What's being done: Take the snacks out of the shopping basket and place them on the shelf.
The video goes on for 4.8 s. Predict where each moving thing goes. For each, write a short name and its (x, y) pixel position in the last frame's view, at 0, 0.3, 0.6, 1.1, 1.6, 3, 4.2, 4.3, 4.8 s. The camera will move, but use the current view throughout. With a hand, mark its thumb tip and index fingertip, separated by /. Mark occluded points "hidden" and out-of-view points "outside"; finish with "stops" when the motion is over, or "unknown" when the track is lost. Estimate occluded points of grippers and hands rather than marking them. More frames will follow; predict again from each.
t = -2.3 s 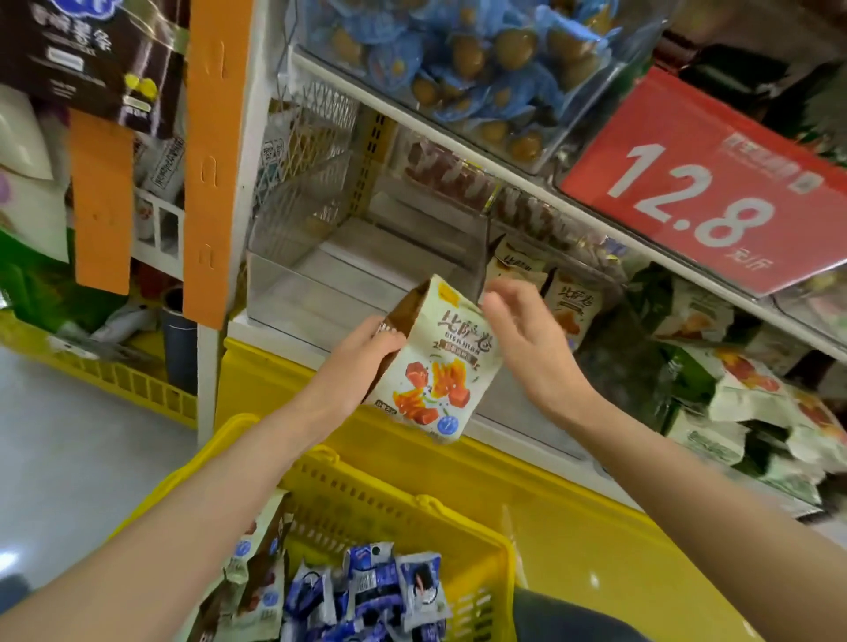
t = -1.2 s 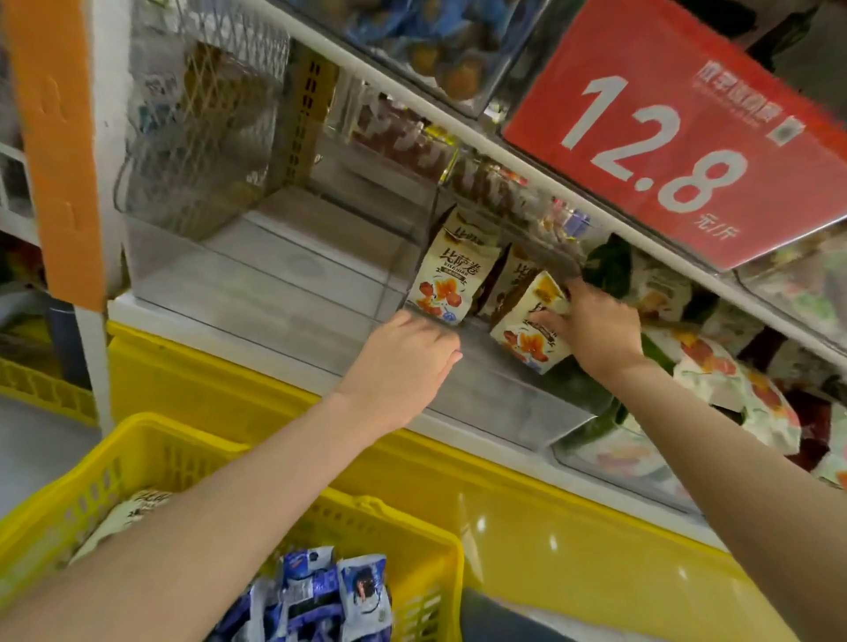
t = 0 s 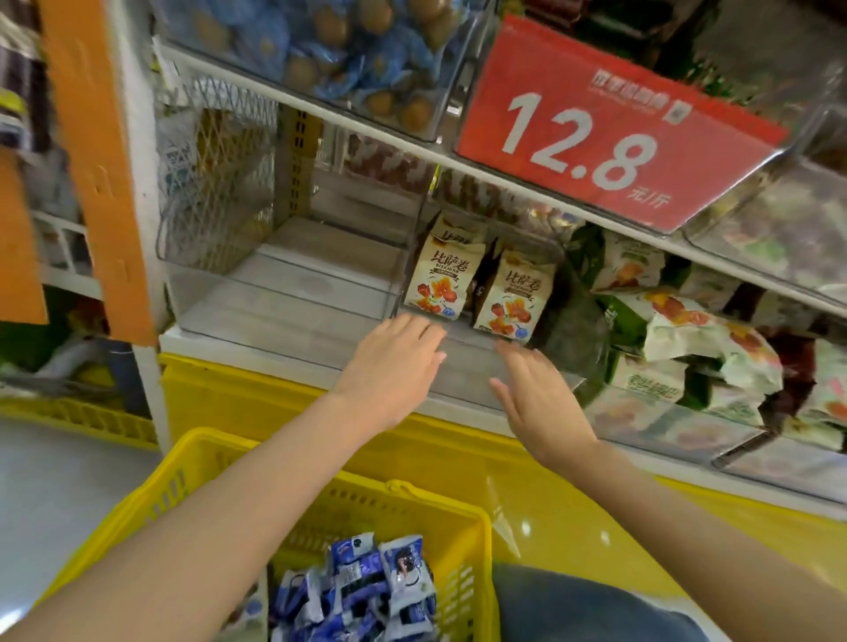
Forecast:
cream and brown pizza roll snack bag: hidden hidden (186, 550) (195, 543) (201, 515) (85, 491) (314, 311) (320, 314) (367, 391)
cream and brown pizza roll snack bag: hidden hidden outside outside outside (221, 585) (455, 299) (455, 299) (440, 292)
left hand: (447, 345)/(450, 322) (309, 428)/(311, 421) (84, 538)/(81, 524) (85, 567)/(66, 588) (76, 570)/(72, 577) (91, 483)/(62, 461) (313, 303)/(286, 286) (316, 303)/(290, 284) (370, 408)/(348, 355)
right hand: (488, 375)/(493, 342) (406, 447)/(407, 419) (254, 550)/(269, 509) (210, 540)/(244, 548) (209, 508)/(267, 481) (222, 573)/(254, 548) (449, 300)/(464, 287) (451, 300)/(461, 291) (411, 312)/(429, 270)

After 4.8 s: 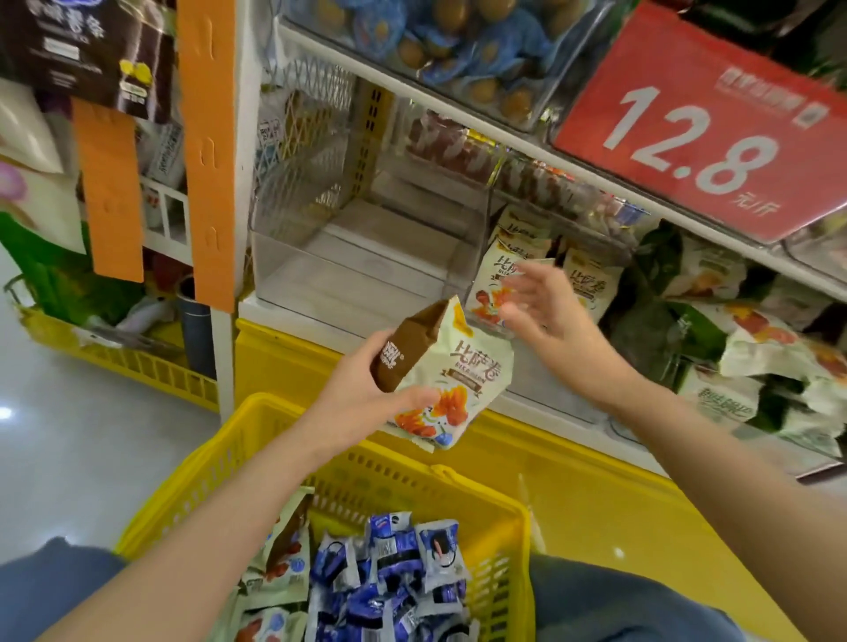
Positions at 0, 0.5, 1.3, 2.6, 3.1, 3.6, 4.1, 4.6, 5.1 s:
cream and brown pizza roll snack bag: (443, 375) (610, 345) (577, 318) (580, 330) stops
cream and brown pizza roll snack bag: (239, 528) (239, 528) (239, 528) (239, 528) (260, 520) (258, 505) (182, 488) (129, 466) (168, 458)
cream and brown pizza roll snack bag: (195, 629) (195, 629) (195, 629) (195, 629) (195, 629) (195, 629) (195, 629) (194, 630) (251, 561)
left hand: (446, 391)/(428, 338) (575, 354)/(558, 297) (533, 339)/(517, 341) (145, 511)/(144, 514) (147, 522)/(138, 548) (143, 514)/(146, 527) (166, 474)/(180, 474) (94, 461)/(97, 464) (140, 451)/(150, 451)
right hand: (497, 302)/(509, 262) (632, 335)/(637, 288) (572, 311)/(580, 275) (278, 549)/(293, 518) (273, 512)/(284, 530) (268, 509)/(276, 513) (220, 482)/(212, 480) (195, 615)/(229, 612) (257, 541)/(273, 529)

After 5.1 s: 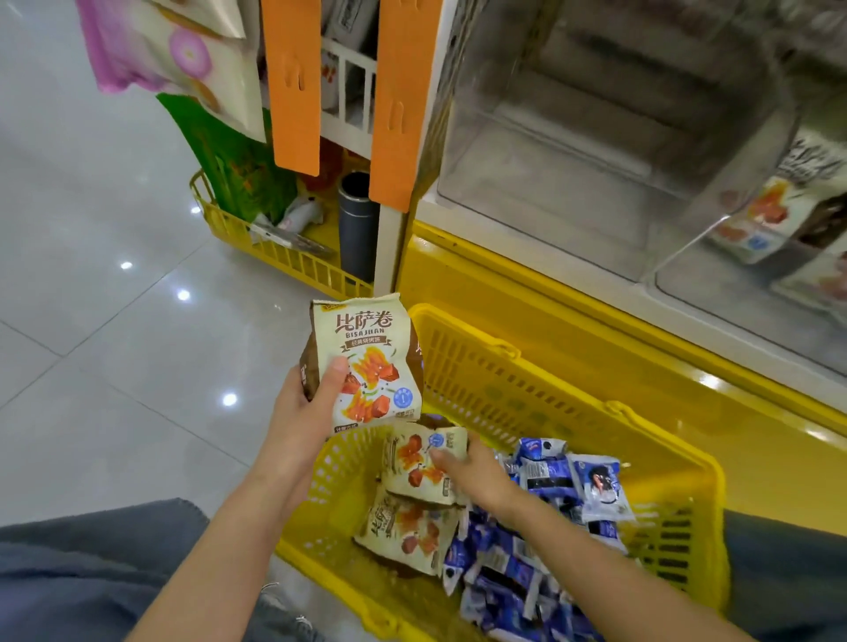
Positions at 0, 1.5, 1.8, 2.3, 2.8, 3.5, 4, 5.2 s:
cream and brown pizza roll snack bag: (364, 363) (608, 289) (665, 229) (656, 216) (693, 237) outside outside outside
cream and brown pizza roll snack bag: (423, 462) (757, 374) outside (781, 220) (774, 226) (761, 220) stops
left hand: (343, 354)/(344, 353) (646, 305)/(597, 255) (682, 232)/(636, 190) (667, 212)/(628, 177) (719, 235)/(674, 198) outside outside/(819, 265) (726, 411)/(695, 388)
right hand: (429, 446)/(438, 435) (836, 394)/(765, 361) outside (792, 219)/outside (793, 214)/(839, 195) outside outside (704, 448)/(702, 412)

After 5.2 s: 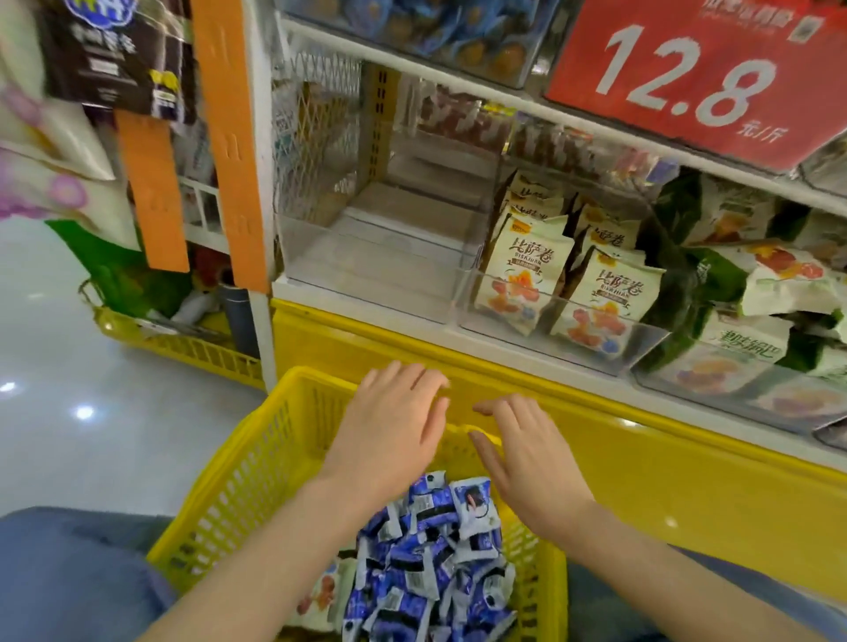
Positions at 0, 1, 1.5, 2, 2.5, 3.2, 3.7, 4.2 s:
cream and brown pizza roll snack bag: hidden (316, 516) (346, 531) (322, 523) (261, 436) (271, 449) (312, 438) (411, 335)
cream and brown pizza roll snack bag: (324, 596) (324, 596) (324, 596) (324, 596) (324, 596) (317, 570) (401, 417) (501, 362)
left hand: (446, 394)/(446, 387) (222, 450)/(218, 474) (216, 453)/(223, 440) (317, 530)/(307, 488) (269, 442)/(237, 425) (280, 453)/(247, 439) (328, 438)/(276, 427) (430, 364)/(383, 301)
right hand: (469, 431)/(472, 407) (314, 506)/(337, 523) (339, 517)/(346, 492) (315, 460)/(306, 435) (321, 551)/(329, 539) (303, 559)/(334, 538) (408, 410)/(418, 421) (518, 336)/(500, 351)

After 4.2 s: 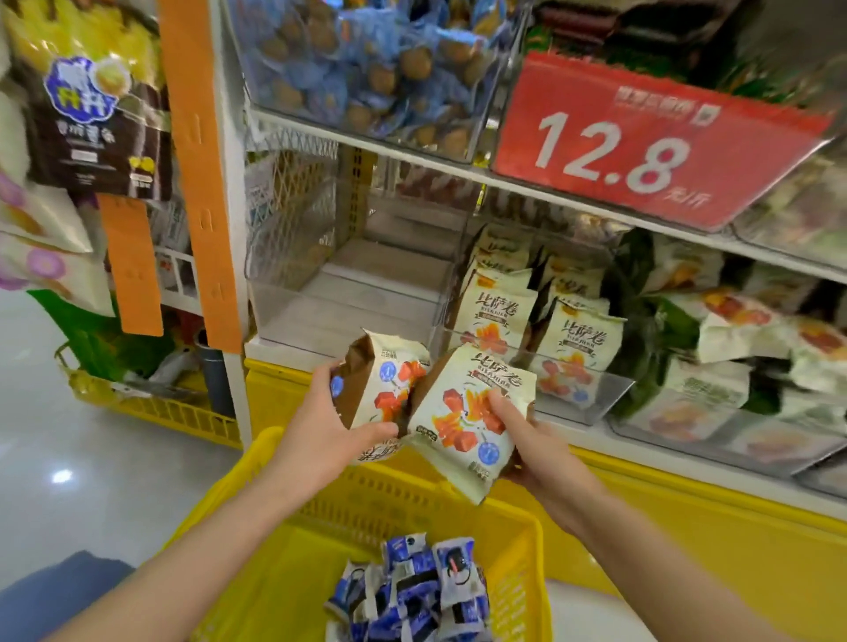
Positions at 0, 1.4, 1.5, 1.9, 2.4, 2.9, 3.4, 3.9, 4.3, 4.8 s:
cream and brown pizza roll snack bag: (380, 393) (404, 339) (407, 344) (428, 355) (500, 422) (461, 400) (521, 493) (618, 312) (595, 341) (575, 352)
cream and brown pizza roll snack bag: (470, 418) (492, 328) (492, 335) (499, 334) (493, 324) stops
left hand: (398, 424)/(351, 361) (412, 344)/(374, 315) (414, 352)/(376, 323) (432, 360)/(403, 330) (475, 403)/(466, 371) (457, 393)/(439, 362) (539, 496)/(542, 434) (517, 359)/(516, 332) stops
right hand: (483, 392)/(469, 406) (470, 311)/(495, 275) (471, 323)/(494, 298) (474, 294)/(485, 307) (493, 367)/(499, 381) (478, 436)/(488, 422) (516, 504)/(513, 437) (608, 304)/(653, 275) (585, 336)/(594, 279) (562, 349)/(584, 330)

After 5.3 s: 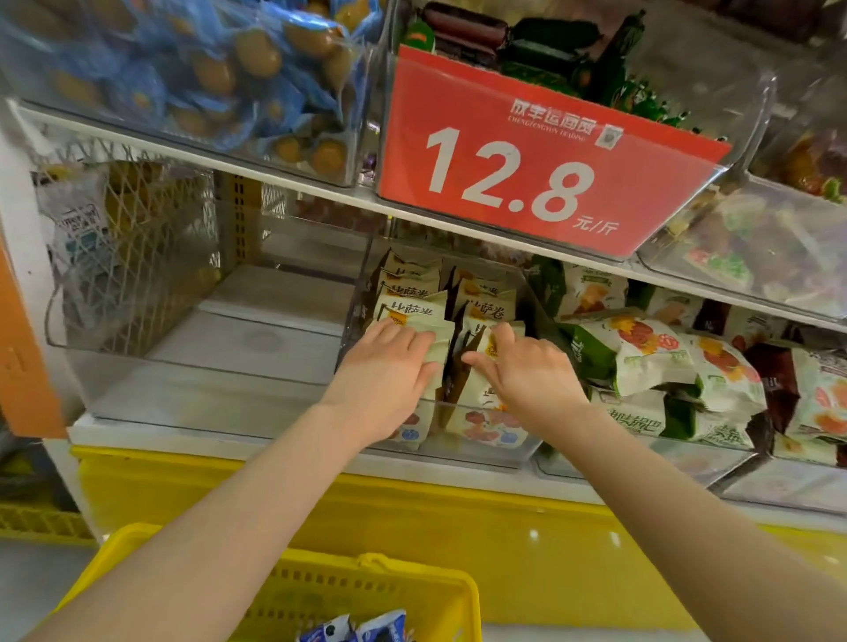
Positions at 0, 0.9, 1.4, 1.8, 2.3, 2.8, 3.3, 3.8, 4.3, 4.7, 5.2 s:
left hand: (438, 358)/(436, 328) (359, 444)/(363, 418) outside outside outside outside outside outside outside outside outside
right hand: (460, 347)/(492, 331) (456, 469)/(461, 437) outside outside outside outside outside outside outside outside/(409, 621) outside

